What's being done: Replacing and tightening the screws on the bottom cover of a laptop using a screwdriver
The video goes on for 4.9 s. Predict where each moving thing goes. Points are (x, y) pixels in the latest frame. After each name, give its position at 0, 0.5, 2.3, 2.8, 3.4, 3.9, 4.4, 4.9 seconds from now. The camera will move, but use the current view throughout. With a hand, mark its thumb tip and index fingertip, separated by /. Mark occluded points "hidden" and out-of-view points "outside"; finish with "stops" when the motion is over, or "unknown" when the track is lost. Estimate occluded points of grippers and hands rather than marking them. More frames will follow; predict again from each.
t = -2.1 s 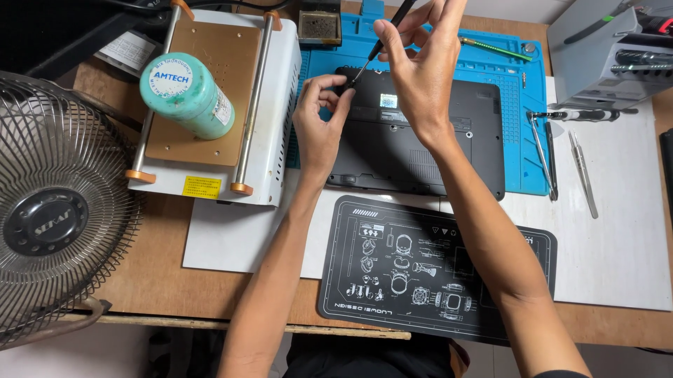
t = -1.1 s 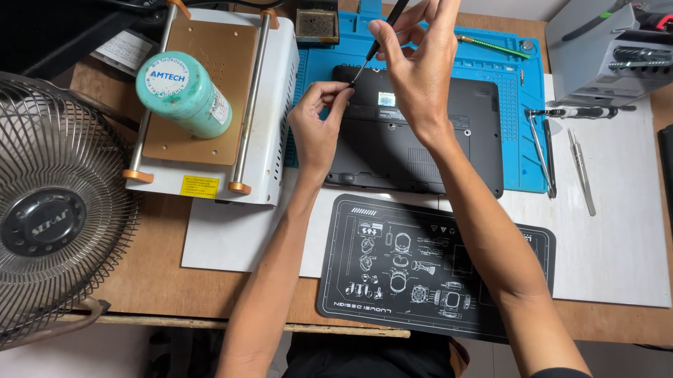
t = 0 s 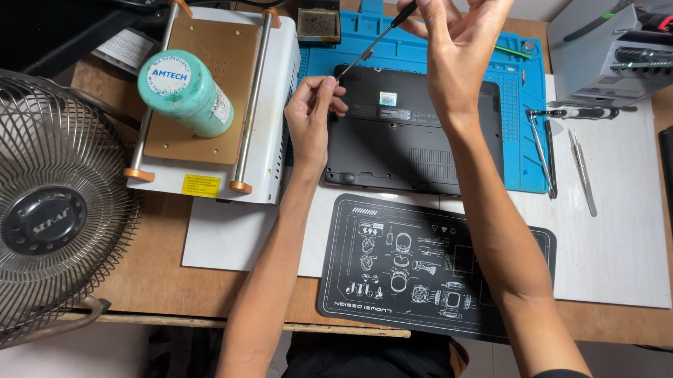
black precision screwdriver with blue cap: (394, 23) (390, 26) (489, 36) (486, 32) (489, 35) (486, 37) (487, 36) (556, 44)
left hand: (329, 82)/(337, 86) (331, 83)/(338, 87) (340, 82)/(335, 67) (337, 81)/(337, 67) (337, 82)/(340, 70) (337, 82)/(342, 71) stops
right hand: outside outside (517, 10)/(522, 9) outside/(531, 14) outside outside outside/(519, 3) (597, 23)/outside

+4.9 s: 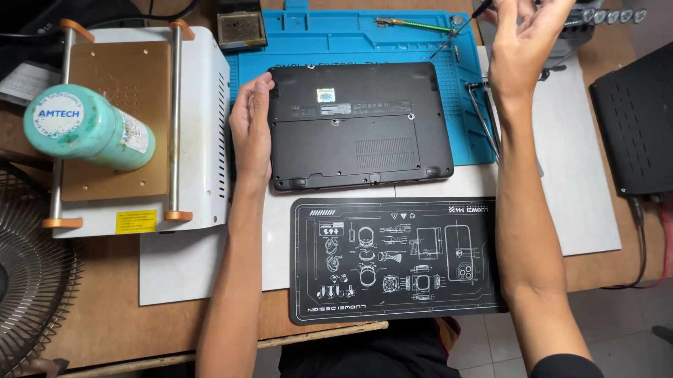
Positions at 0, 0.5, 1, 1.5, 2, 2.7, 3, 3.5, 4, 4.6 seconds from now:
black precision screwdriver with blue cap: (472, 17) (467, 17) (462, 17) (377, 96) (376, 94) (402, 78) (403, 79) (411, 74) (471, 86) (460, 80)
left hand: (259, 86)/(273, 78) (259, 86)/(270, 75) (289, 93)/(288, 77) (344, 117)/(346, 110) (339, 113)/(337, 108) (315, 102)/(316, 100) (316, 103)/(315, 104) (328, 110)/(323, 101) (336, 113)/(322, 83) (331, 110)/(323, 83)

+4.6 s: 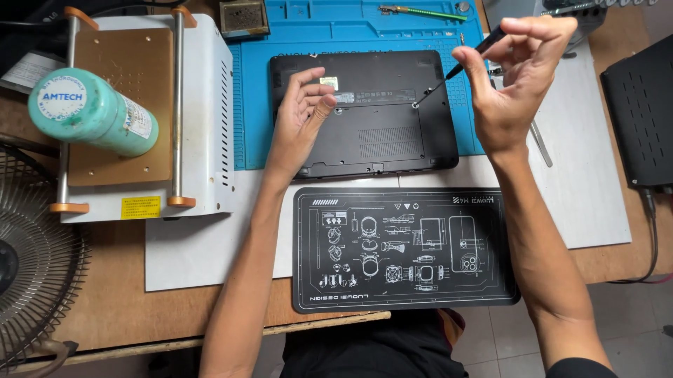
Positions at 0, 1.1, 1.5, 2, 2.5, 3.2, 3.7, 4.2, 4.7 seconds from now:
black precision screwdriver with blue cap: (463, 65) (460, 60) (484, 64) (469, 120) (456, 130) (496, 119) (488, 122) (503, 123) (494, 127)
left hand: (332, 97)/(325, 71) (344, 101)/(344, 90) (372, 121)/(371, 109) (415, 157)/(413, 138) (407, 150)/(402, 145) (425, 138)/(431, 136) (419, 139)/(421, 136) (398, 135)/(395, 138) (395, 136)/(395, 140)
right hand: (465, 42)/(507, 26) (477, 36)/(491, 38) (525, 42)/(587, 29) (499, 105)/(529, 100) (479, 118)/(518, 116) (521, 109)/(571, 109) (516, 113)/(572, 111) (543, 114)/(596, 116) (534, 119)/(589, 122)

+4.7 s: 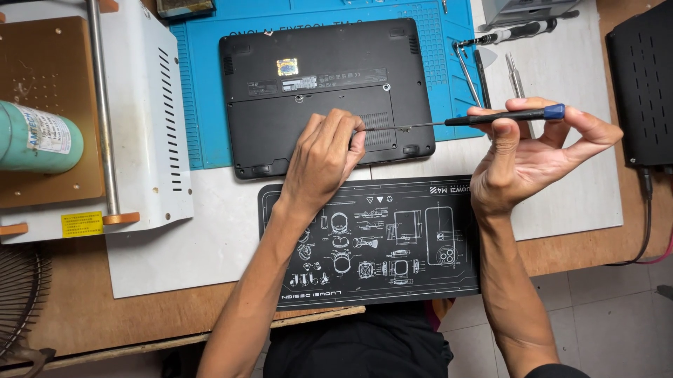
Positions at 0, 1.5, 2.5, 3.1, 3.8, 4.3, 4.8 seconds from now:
black precision screwdriver with blue cap: (461, 121) (431, 121) (397, 151) (372, 154) (364, 160) (384, 145) (401, 139)
left hand: (358, 127)/(358, 133) (240, 138)/(259, 122) (334, 165)/(325, 138) (321, 158)/(324, 152) (315, 155)/(319, 156) (292, 144)/(299, 144) (299, 148)/(305, 138)
right hand: (505, 112)/(566, 118) (456, 114)/(501, 99) (420, 149)/(484, 152) (386, 155)/(441, 147) (377, 161)/(428, 160) (411, 142)/(465, 141) (434, 136)/(496, 138)

